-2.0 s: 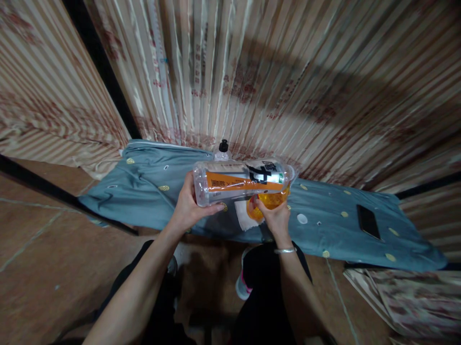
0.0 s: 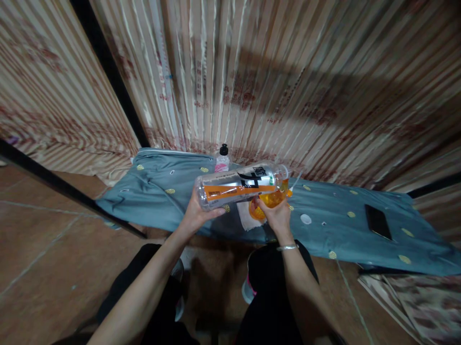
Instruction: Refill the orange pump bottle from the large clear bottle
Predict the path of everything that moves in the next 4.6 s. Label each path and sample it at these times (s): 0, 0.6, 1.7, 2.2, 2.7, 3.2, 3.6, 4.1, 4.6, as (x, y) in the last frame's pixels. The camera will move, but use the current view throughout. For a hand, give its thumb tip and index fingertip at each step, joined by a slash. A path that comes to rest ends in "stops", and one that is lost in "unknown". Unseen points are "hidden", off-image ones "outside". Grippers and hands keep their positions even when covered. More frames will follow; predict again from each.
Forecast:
large clear bottle with orange label: (241, 185) (240, 186) (236, 188) (236, 184) (238, 183) (220, 165) (213, 163) (204, 170) (213, 176)
left hand: (225, 211)/(210, 185) (209, 196)/(217, 190) (205, 192)/(217, 196) (208, 192)/(216, 192) (207, 192)/(212, 190) (206, 193)/(211, 184) (207, 200)/(212, 183) (218, 216)/(211, 194) (220, 210)/(207, 191)

